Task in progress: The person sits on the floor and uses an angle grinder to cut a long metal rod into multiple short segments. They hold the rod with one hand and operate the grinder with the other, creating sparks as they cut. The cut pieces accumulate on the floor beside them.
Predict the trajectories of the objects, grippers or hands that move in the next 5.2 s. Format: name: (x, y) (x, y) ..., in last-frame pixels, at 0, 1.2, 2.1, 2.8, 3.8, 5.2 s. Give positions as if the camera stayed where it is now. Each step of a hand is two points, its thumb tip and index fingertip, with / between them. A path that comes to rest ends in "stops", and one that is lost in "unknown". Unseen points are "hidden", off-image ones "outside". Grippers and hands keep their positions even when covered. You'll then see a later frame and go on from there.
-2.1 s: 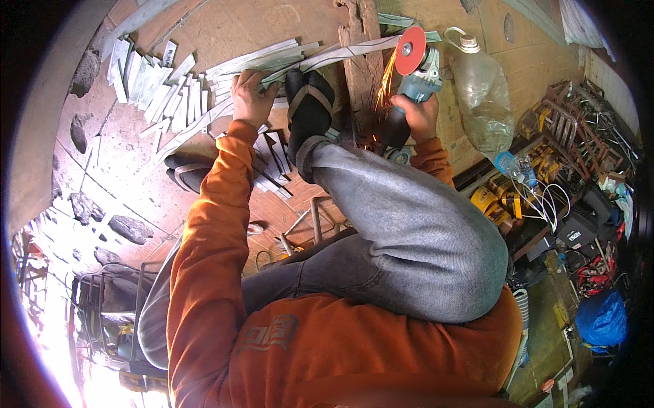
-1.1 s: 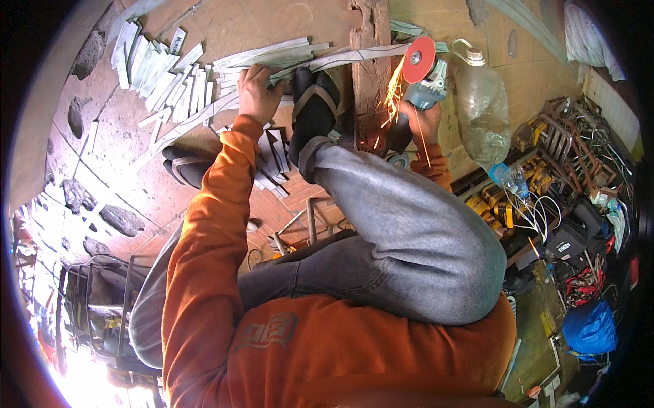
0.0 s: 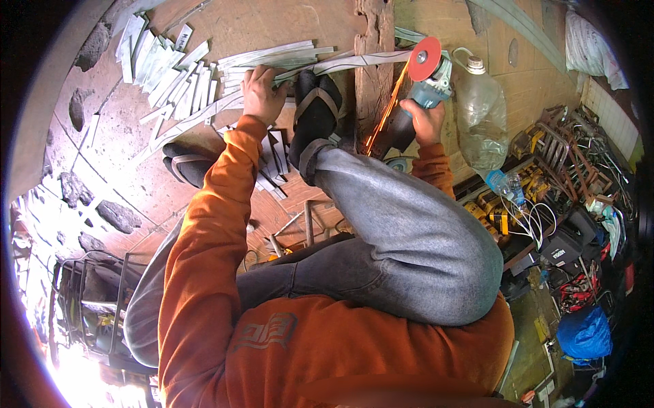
right hand: (406, 100)/(417, 89) (406, 104)/(415, 95) (403, 110)/(412, 100) (403, 108)/(412, 99) (404, 111)/(410, 104) (404, 116)/(411, 105)

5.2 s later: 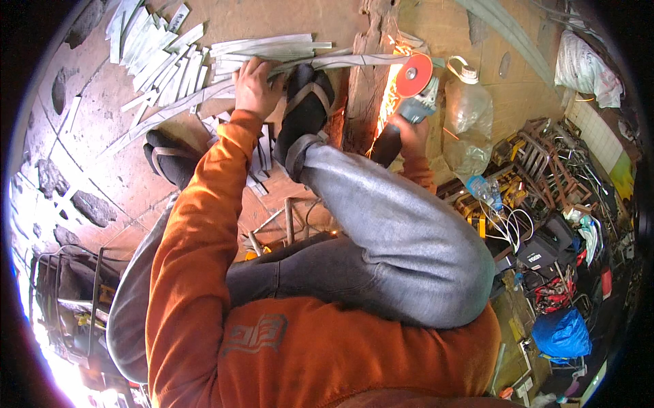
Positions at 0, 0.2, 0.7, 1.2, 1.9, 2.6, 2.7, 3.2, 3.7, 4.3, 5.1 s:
angle grinder with red disc: (415, 107) (415, 105) (417, 103) (417, 110) (433, 109) (443, 107) (442, 106) (442, 105) (442, 103) (441, 97) (441, 94)
right hand: (393, 118)/(401, 108) (393, 115)/(403, 103) (397, 114)/(405, 103) (398, 120)/(407, 109) (419, 127)/(432, 108) (432, 123)/(442, 104) (432, 122)/(442, 104) (433, 121)/(442, 102) (432, 119)/(440, 101) (430, 112)/(436, 98) (429, 110)/(435, 92)

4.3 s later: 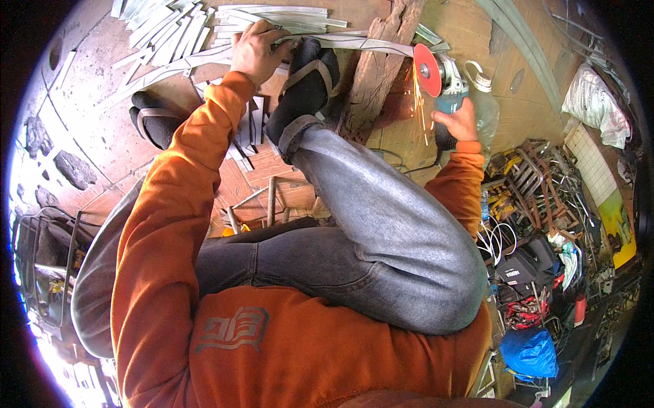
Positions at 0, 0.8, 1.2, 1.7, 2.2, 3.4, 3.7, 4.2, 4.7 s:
right hand: (436, 111)/(444, 98) (435, 110)/(444, 92) (435, 107)/(442, 90) (435, 104)/(441, 84) (433, 104)/(440, 90) (433, 99)/(440, 84) (432, 104)/(440, 90) (432, 110)/(438, 98) (433, 101)/(439, 89)

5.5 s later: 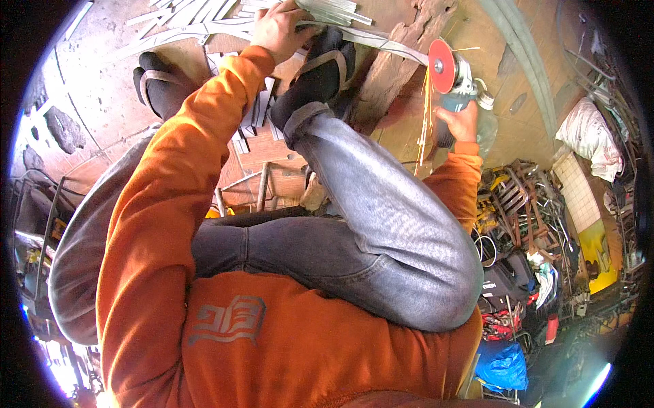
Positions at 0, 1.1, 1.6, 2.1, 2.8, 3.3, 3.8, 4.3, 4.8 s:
angle grinder with red disc: (456, 99) (455, 99) (452, 108) (442, 119) (417, 122) (421, 118) stops
long flat metal strip with wavy markings: (291, 26) (293, 25) (292, 25) (275, 23) (309, 26) (314, 28) stops
left hand: (316, 31)/(309, 23) (313, 31)/(308, 17) (308, 31)/(305, 17) (272, 32)/(266, 17) (304, 34)/(306, 21) (315, 34)/(313, 25) stops
right hand: (438, 109)/(445, 100) (437, 111)/(446, 98) (434, 118)/(444, 107) (424, 125)/(435, 116) (395, 123)/(409, 117) (397, 117)/(412, 112) stops

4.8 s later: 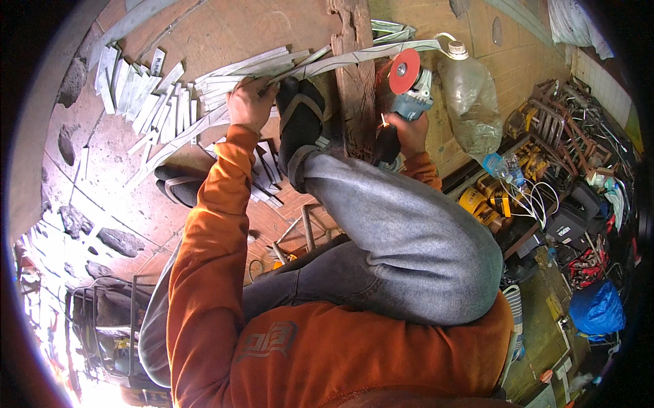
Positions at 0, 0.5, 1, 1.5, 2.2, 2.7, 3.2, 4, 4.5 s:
angle grinder with red disc: (411, 104) (412, 99) (416, 93) (417, 90) (419, 86) (420, 83) (419, 86) (417, 98) (426, 79)
right hand: (388, 114)/(402, 101) (392, 109)/(404, 97) (395, 102)/(405, 92) (397, 99)/(406, 88) (399, 96)/(408, 83) (401, 92)/(412, 81) (400, 96)/(410, 84) (399, 107)/(407, 97) (406, 89)/(415, 77)

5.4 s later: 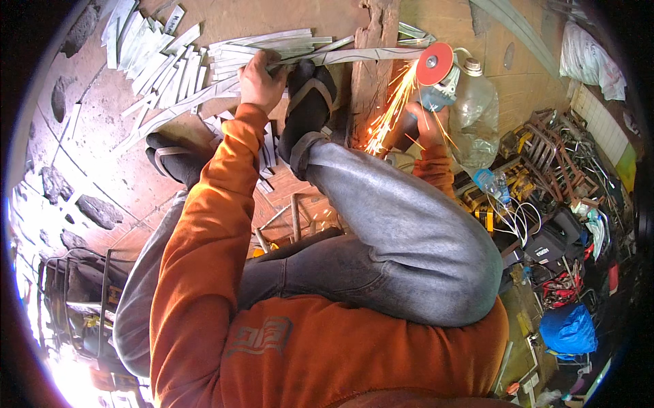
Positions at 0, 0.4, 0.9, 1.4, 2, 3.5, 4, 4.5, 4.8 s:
angle grinder with red disc: (434, 97) (430, 102) (436, 91) (429, 103) (435, 94) (430, 93) (421, 116) (436, 106) (440, 104)
left hand: (285, 68)/(275, 59) (287, 69)/(278, 61) (284, 69)/(277, 61) (285, 68)/(279, 61) (288, 69)/(282, 62) (288, 69)/(283, 63) (290, 67)/(290, 56) (285, 66)/(281, 60) (289, 64)/(286, 60)
right hand: (413, 102)/(421, 94) (406, 110)/(421, 95) (412, 97)/(423, 89) (405, 108)/(414, 101) (414, 102)/(421, 94) (410, 105)/(419, 96) (405, 126)/(417, 110) (423, 122)/(431, 104) (429, 120)/(438, 104)

